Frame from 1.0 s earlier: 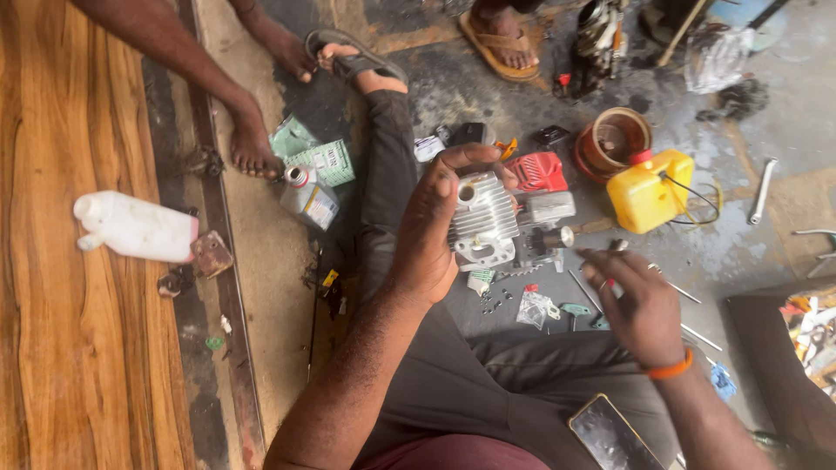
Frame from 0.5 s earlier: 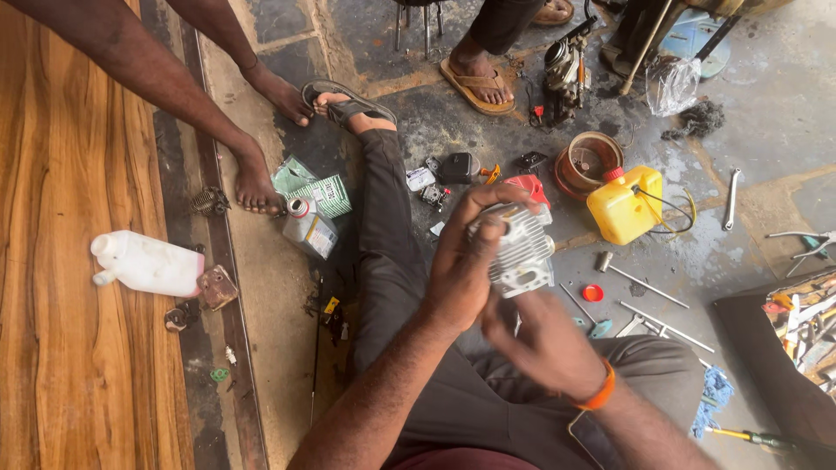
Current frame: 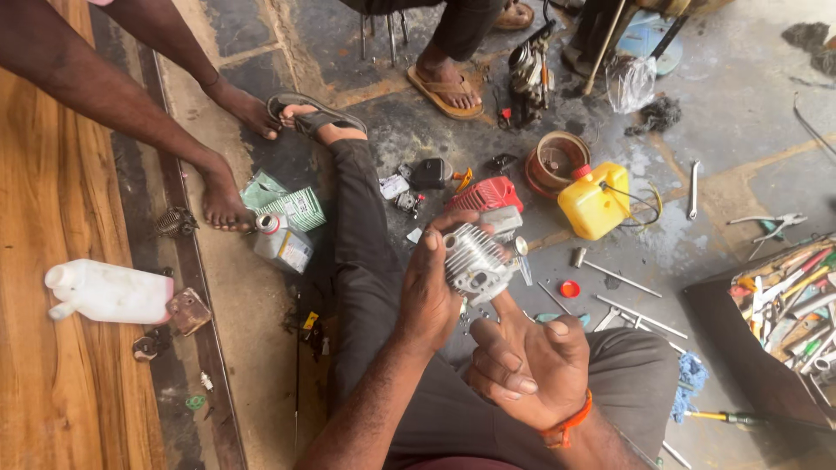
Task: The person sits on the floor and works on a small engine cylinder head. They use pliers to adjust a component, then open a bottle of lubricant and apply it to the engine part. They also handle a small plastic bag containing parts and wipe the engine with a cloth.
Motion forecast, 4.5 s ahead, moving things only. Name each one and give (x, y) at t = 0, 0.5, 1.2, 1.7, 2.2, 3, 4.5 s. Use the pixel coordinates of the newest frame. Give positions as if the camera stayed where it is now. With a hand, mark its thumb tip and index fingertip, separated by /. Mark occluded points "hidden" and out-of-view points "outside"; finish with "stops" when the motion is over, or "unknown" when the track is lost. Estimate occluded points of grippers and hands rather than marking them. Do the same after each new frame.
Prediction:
finned silver engine cylinder head: (477, 262) (473, 283) (470, 328) (471, 322) (474, 322) (437, 319) (602, 289)
blue cloth rag: (688, 383) (688, 383) (688, 383) (688, 383) (688, 383) (679, 376) (629, 310)
left hand: (426, 235)/(470, 217) (461, 284)/(463, 266) (462, 310)/(474, 309) (469, 317)/(466, 316) (472, 313)/(482, 309) (431, 300)/(444, 310) (586, 260)/(602, 275)
right hand: (547, 329)/(475, 271) (494, 343)/(487, 290) (488, 395)/(476, 343) (494, 362)/(493, 321) (487, 395)/(470, 360) (680, 347)/(709, 379) (583, 335)/(594, 312)

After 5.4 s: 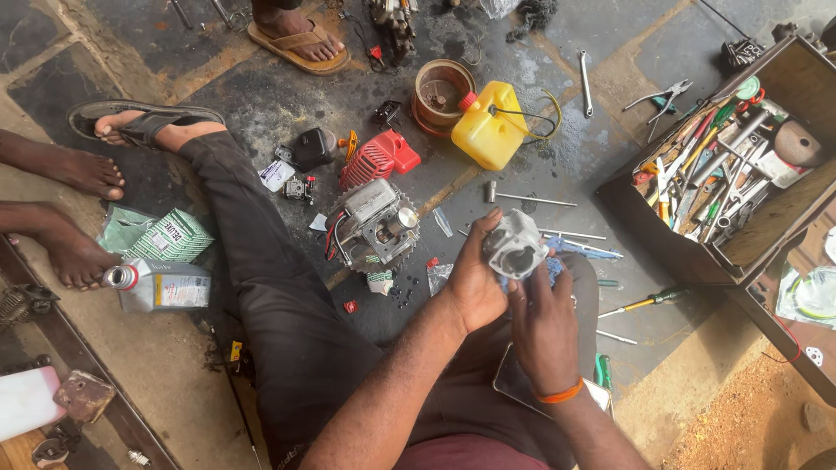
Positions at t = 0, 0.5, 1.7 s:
finned silver engine cylinder head: (515, 245) (522, 251) (507, 280)
blue cloth rag: (555, 258) (570, 254) (589, 260)
left hand: (489, 209)/(530, 225) (500, 221)/(532, 230) (473, 345)/(414, 254)
right hand: (513, 284)/(532, 250) (528, 288)/(531, 262) (536, 266)/(500, 249)

